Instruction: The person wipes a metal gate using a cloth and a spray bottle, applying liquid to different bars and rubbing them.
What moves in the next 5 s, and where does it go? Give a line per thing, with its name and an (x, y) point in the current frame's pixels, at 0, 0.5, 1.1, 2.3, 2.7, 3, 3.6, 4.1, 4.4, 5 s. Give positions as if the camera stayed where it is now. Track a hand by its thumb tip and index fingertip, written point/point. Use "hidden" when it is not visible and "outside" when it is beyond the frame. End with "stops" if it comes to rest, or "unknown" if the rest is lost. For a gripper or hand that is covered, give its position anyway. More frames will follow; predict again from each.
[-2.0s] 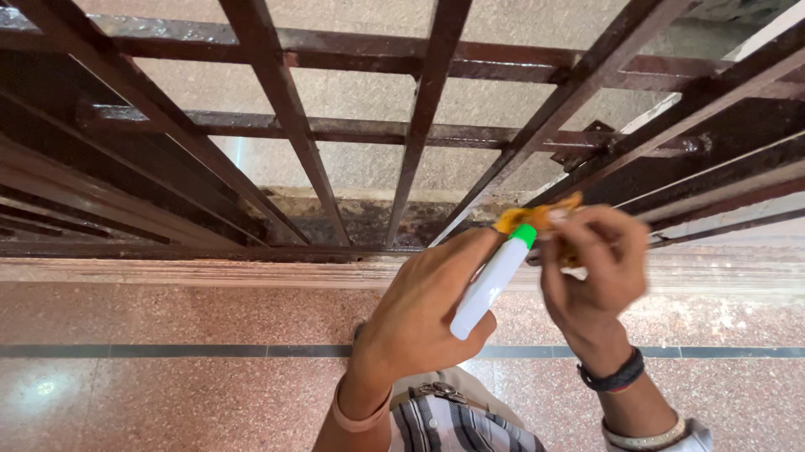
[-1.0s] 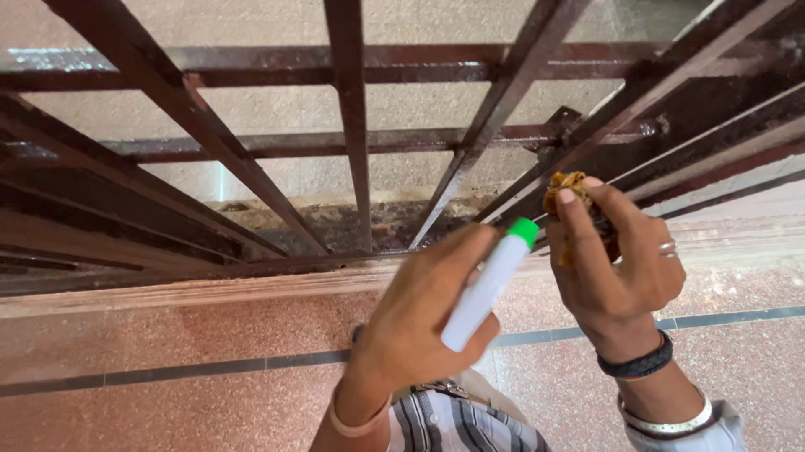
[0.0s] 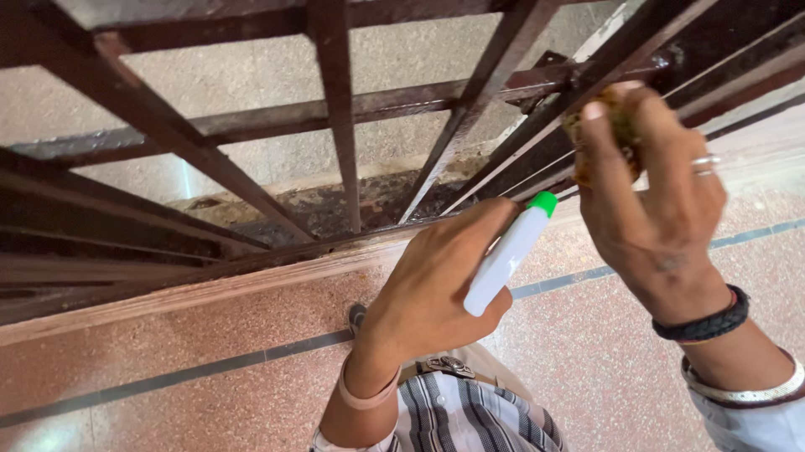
white spray bottle with green nozzle: (507, 256) (510, 253) (513, 249) (494, 233) (490, 233) (487, 236) (485, 239) (482, 239) stops
crumpled orange-yellow cloth: (606, 128) (583, 126) (607, 115) (572, 166) (565, 172) (541, 170) (548, 178) (504, 172) (487, 183) (499, 174)
left hand: (503, 286)/(517, 234) (505, 279)/(514, 236) (517, 278)/(520, 229) (486, 265)/(481, 230) (483, 260)/(476, 225) (478, 262)/(474, 227) (475, 269)/(468, 236) (476, 269)/(470, 236) (473, 271)/(467, 234) (467, 270)/(463, 241)
right hand: (587, 127)/(591, 100) (564, 143)/(570, 125) (588, 125)/(603, 119) (563, 157)/(564, 150) (547, 173)/(546, 164) (526, 184)/(527, 172) (546, 168)/(537, 158) (516, 198)/(504, 186) (504, 214)/(498, 199) (513, 196)/(501, 185)

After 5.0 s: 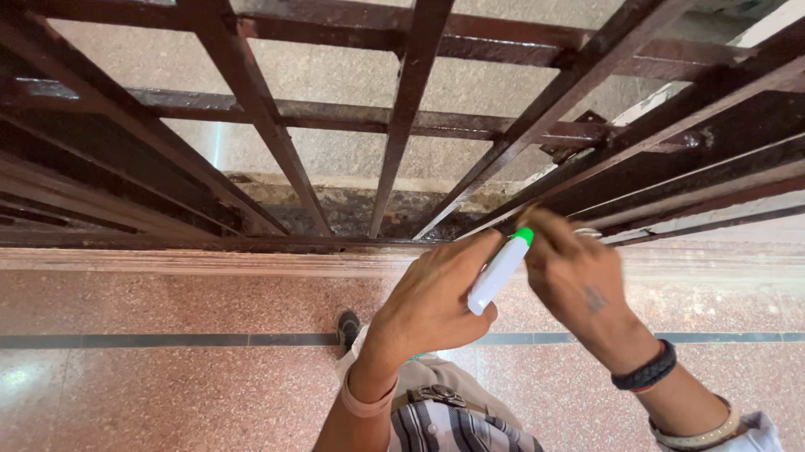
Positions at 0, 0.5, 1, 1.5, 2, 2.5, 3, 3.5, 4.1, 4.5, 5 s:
white spray bottle with green nozzle: (498, 272) (498, 269) (493, 261) (495, 259) (493, 261) (495, 262) (501, 257) (524, 296) (511, 295) stops
crumpled orange-yellow cloth: (528, 217) (544, 233) (541, 239) (547, 230) (516, 223) (553, 236) (591, 188) (584, 157) (656, 143) (642, 136) (635, 145)
left hand: (482, 300)/(483, 272) (483, 298)/(484, 264) (475, 289)/(481, 262) (475, 287)/(484, 261) (472, 287)/(474, 266) (480, 285)/(480, 258) (492, 284)/(495, 253) (539, 297)/(563, 235) (536, 302)/(549, 255) (536, 299)/(553, 249) (536, 298)/(553, 249)
right hand: (537, 241)/(528, 228) (547, 236)/(544, 217) (540, 242)/(533, 223) (549, 234)/(539, 209) (528, 236)/(519, 227) (551, 223)/(552, 209) (592, 202)/(592, 199) (575, 185)/(574, 177) (634, 137)/(658, 120) (608, 147)/(628, 130) (604, 140)/(634, 116)

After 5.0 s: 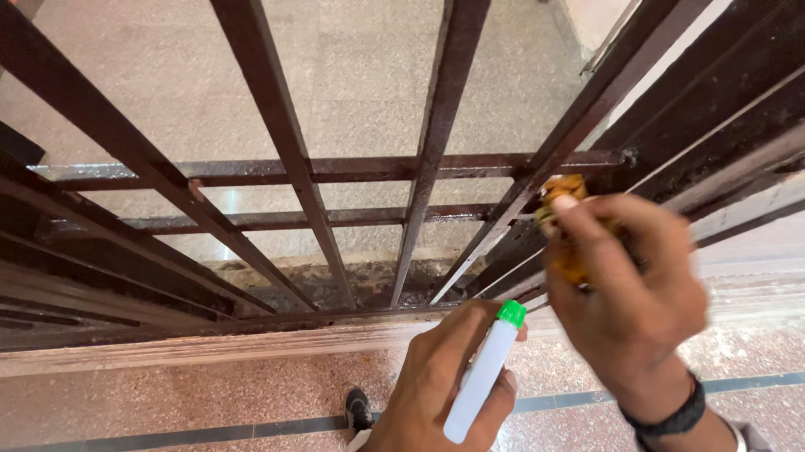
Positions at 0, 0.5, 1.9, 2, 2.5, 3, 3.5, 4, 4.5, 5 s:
white spray bottle with green nozzle: (483, 373) (480, 372) (480, 365) (492, 367) (502, 367) (516, 379) (545, 335) (553, 321) (567, 313) (549, 321)
crumpled orange-yellow cloth: (571, 229) (550, 258) (673, 207) (728, 174) (757, 199) (673, 212) (704, 199) (725, 197) (683, 190) (690, 183)
left hand: (508, 376)/(518, 325) (506, 373)/(516, 322) (515, 370)/(521, 323) (524, 370)/(531, 324) (540, 371)/(550, 332) (541, 384)/(554, 344) (561, 325)/(565, 271) (562, 330)/(560, 291) (568, 326)/(567, 267) (556, 336)/(553, 284)
right hand: (547, 224)/(563, 206) (521, 241)/(528, 217) (682, 210)/(687, 176) (664, 193)/(675, 176) (702, 217)/(696, 192) (654, 222)/(676, 192) (673, 207)/(705, 186) (717, 211)/(743, 174) (661, 220)/(674, 189) (652, 218)/(661, 194)

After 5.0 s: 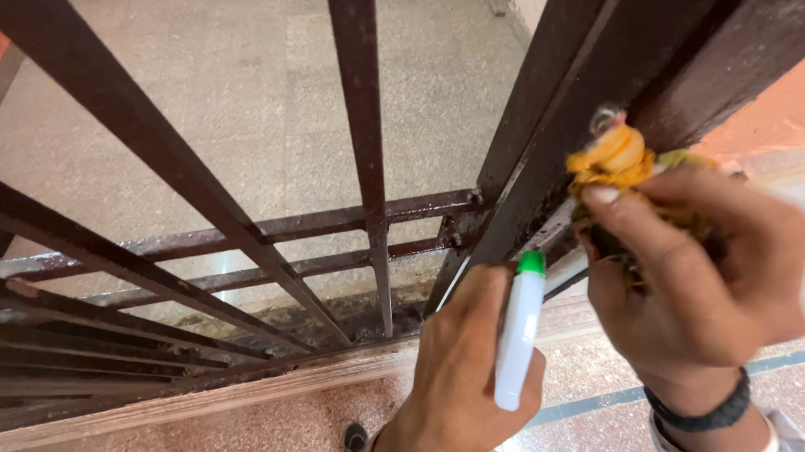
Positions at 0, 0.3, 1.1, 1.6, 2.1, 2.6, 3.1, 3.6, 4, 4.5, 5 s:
white spray bottle with green nozzle: (518, 333) (517, 340) (515, 354) (505, 362) (504, 361) (498, 357) (482, 356) (454, 359) (425, 375) (405, 389) (386, 395)
crumpled orange-yellow cloth: (624, 191) (582, 218) (577, 271) (551, 277) (535, 276) (508, 295) (530, 302) (487, 282) (489, 292) (413, 288) (453, 253)
left hand: (527, 347)/(519, 295) (531, 352)/(520, 299) (518, 367)/(517, 320) (505, 379)/(502, 333) (504, 376)/(497, 341) (499, 371)/(494, 334) (488, 372)/(478, 324) (464, 369)/(452, 326) (444, 378)/(437, 321) (428, 385)/(413, 323) (405, 391)/(394, 331)
right hand: (595, 225)/(596, 205) (578, 245)/(568, 226) (559, 293)/(565, 283) (527, 285)/(531, 278) (520, 300)/(523, 287) (519, 330)/(511, 309) (519, 317)/(527, 300) (485, 296)/(498, 267) (475, 303)/(492, 281) (443, 299)/(419, 279) (464, 258)/(448, 223)

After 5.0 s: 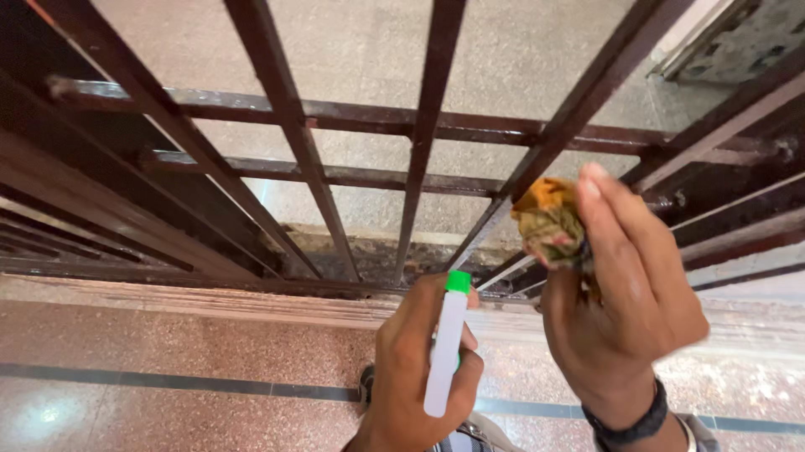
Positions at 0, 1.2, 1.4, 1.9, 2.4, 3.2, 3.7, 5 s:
white spray bottle with green nozzle: (447, 345) (461, 308) (472, 319) (480, 306) (493, 295) (478, 301) (478, 287) (470, 280)
crumpled orange-yellow cloth: (552, 223) (534, 241) (545, 226) (547, 226) (562, 212) (532, 240) (534, 216) (554, 158)
left hand: (464, 347)/(468, 288) (470, 317)/(485, 246) (474, 340)/(489, 281) (491, 311)/(506, 215) (498, 294)/(509, 191) (465, 289)/(481, 240) (470, 295)/(496, 224) (476, 297)/(490, 199)
right hand: (558, 232)/(562, 190) (538, 262)/(537, 206) (540, 211)/(559, 176) (533, 227)/(551, 199) (513, 255)/(535, 209) (527, 229)/(537, 192) (533, 231)/(543, 197) (561, 171)/(591, 141)

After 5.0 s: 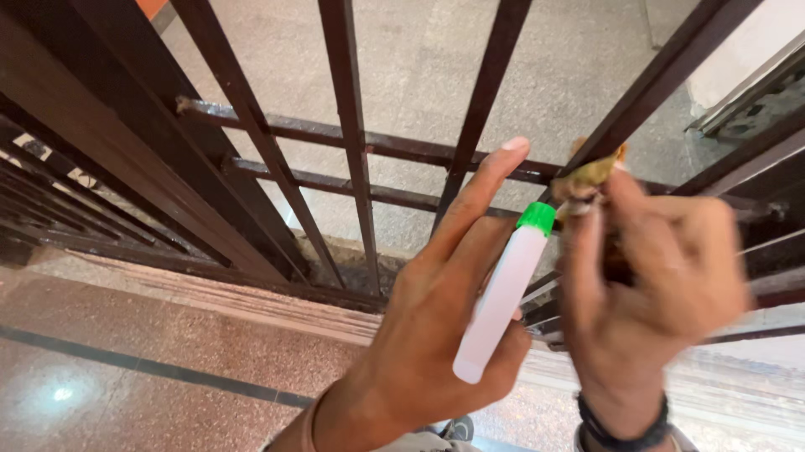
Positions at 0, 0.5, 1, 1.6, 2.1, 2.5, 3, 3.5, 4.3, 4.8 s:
white spray bottle with green nozzle: (502, 294) (497, 316) (505, 317) (501, 311) (483, 308) (481, 298) (473, 309) (467, 324) (470, 324) (471, 332)
crumpled orange-yellow cloth: (591, 188) (583, 194) (610, 219) (574, 229) (582, 218) (582, 205) (577, 210) (559, 201) (573, 207) (551, 208)
left hand: (506, 311)/(529, 220) (504, 334)/(514, 252) (511, 331)/(506, 250) (508, 324)/(493, 248) (495, 327)/(496, 235) (498, 306)/(497, 221) (495, 320)/(500, 285) (492, 331)/(489, 230) (493, 331)/(489, 225) (504, 337)/(487, 227)
right hand: (597, 201)/(629, 176) (578, 204)/(590, 206) (607, 233)/(618, 213) (590, 255)/(596, 216) (580, 235)/(597, 186) (584, 214)/(593, 182) (588, 233)/(588, 194) (563, 223)/(569, 193) (583, 226)/(579, 193) (560, 221)/(559, 192)

